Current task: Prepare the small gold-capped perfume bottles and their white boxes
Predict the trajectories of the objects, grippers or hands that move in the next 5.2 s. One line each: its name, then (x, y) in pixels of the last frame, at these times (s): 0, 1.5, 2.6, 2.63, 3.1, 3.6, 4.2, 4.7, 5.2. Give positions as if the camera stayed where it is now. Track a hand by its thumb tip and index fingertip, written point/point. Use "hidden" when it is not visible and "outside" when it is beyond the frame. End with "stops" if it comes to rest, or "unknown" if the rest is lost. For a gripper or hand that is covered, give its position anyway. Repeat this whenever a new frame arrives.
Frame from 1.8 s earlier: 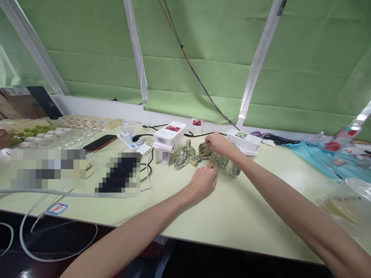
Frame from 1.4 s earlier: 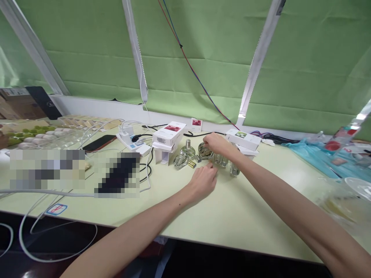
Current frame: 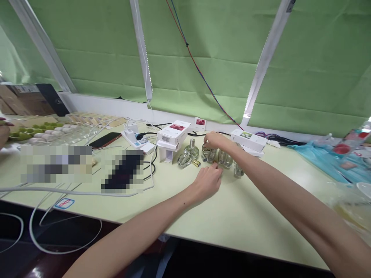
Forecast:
left hand: (217, 176)/(217, 180) (216, 177)/(218, 181) (217, 177)/(218, 181) (217, 177)/(218, 181) (217, 176)/(218, 181) (218, 178)/(220, 181) (218, 182)/(221, 183) (218, 174)/(222, 176) (210, 158)/(214, 155)
right hand: (205, 146)/(205, 144) (205, 147)/(200, 146) (203, 153)/(200, 149) (203, 153)/(199, 150) (199, 141)/(196, 140) (203, 150)/(201, 153) (203, 163)/(201, 163) (219, 153)/(213, 150) (224, 157)/(218, 153)

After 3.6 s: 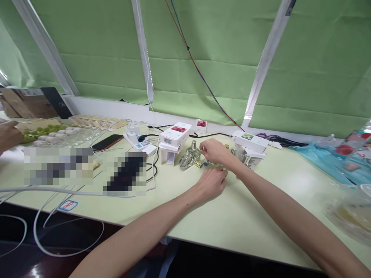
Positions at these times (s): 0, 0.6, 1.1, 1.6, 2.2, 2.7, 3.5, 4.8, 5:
gold bottle cap: hidden hidden hidden (210, 162) (215, 167) (211, 170) (209, 172) hidden hidden
left hand: (220, 180)/(222, 183) (221, 183)/(224, 185) (221, 176)/(224, 178) (213, 159)/(217, 156) (213, 171)/(217, 166) (210, 152)/(212, 152) (210, 152)/(213, 152) (208, 163)/(219, 156) (207, 165)/(219, 156)
right hand: (205, 151)/(203, 155) (205, 164)/(203, 164) (222, 154)/(216, 152) (226, 158)/(221, 154) (222, 170)/(216, 164) (221, 169)/(217, 163) (219, 183)/(210, 174) (233, 151)/(226, 151) (233, 152)/(226, 151)

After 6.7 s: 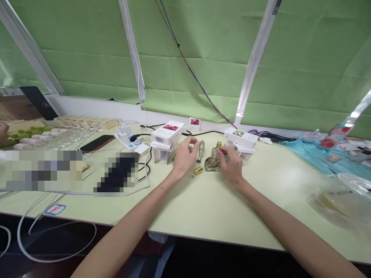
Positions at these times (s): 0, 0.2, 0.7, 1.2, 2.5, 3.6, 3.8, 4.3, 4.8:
left hand: (199, 143)/(199, 145) (201, 146)/(202, 149) (196, 162)/(197, 163) (198, 166)/(201, 161) (210, 165)/(210, 157) (212, 165)/(210, 161) stops
right hand: (220, 151)/(217, 152) (219, 152)/(216, 153) (216, 154)/(214, 154) (216, 154)/(213, 155) (215, 157)/(214, 152) (216, 156)/(211, 155) stops

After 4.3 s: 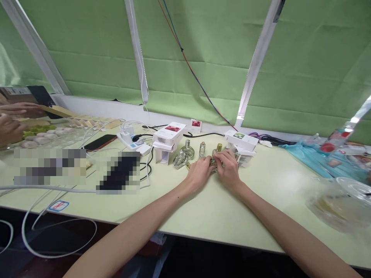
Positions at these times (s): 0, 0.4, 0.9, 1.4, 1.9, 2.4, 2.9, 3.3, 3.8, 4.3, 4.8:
left hand: (213, 166)/(211, 163) (213, 166)/(211, 164) (212, 166)/(211, 164) (212, 166)/(211, 163) (212, 165)/(212, 162) (212, 165)/(212, 161) (212, 165)/(211, 162) (212, 165)/(211, 161) (213, 165)/(212, 161) (214, 165)/(212, 161) (213, 165)/(212, 150)
right hand: (216, 157)/(212, 158) (217, 156)/(213, 158) (217, 156)/(214, 160) (217, 156)/(214, 159) (216, 155)/(216, 159) (215, 156)/(217, 152) (214, 156)/(216, 153) (215, 155)/(213, 154) (215, 155)/(214, 156) stops

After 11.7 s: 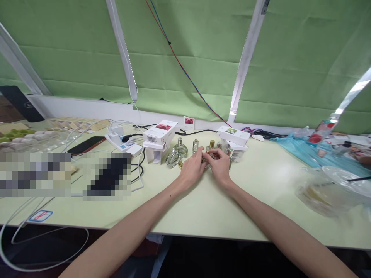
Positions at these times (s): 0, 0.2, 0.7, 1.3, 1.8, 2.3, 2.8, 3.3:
gold bottle cap: hidden hidden hidden (193, 170) (194, 171) (195, 171) (197, 170) (201, 155)
left hand: (205, 162)/(204, 149) (203, 162)/(204, 149) (201, 162)/(203, 149) (195, 153)/(198, 144) (195, 149)/(197, 146) (195, 150)/(198, 147) (196, 147)/(198, 147) (196, 145)/(197, 148)
right hand: (203, 153)/(208, 153) (203, 153)/(208, 153) (204, 154)/(214, 147) (204, 156)/(202, 157) (196, 174)/(192, 175) (194, 173)/(190, 172) (194, 169)/(190, 169) (202, 157)/(199, 154)

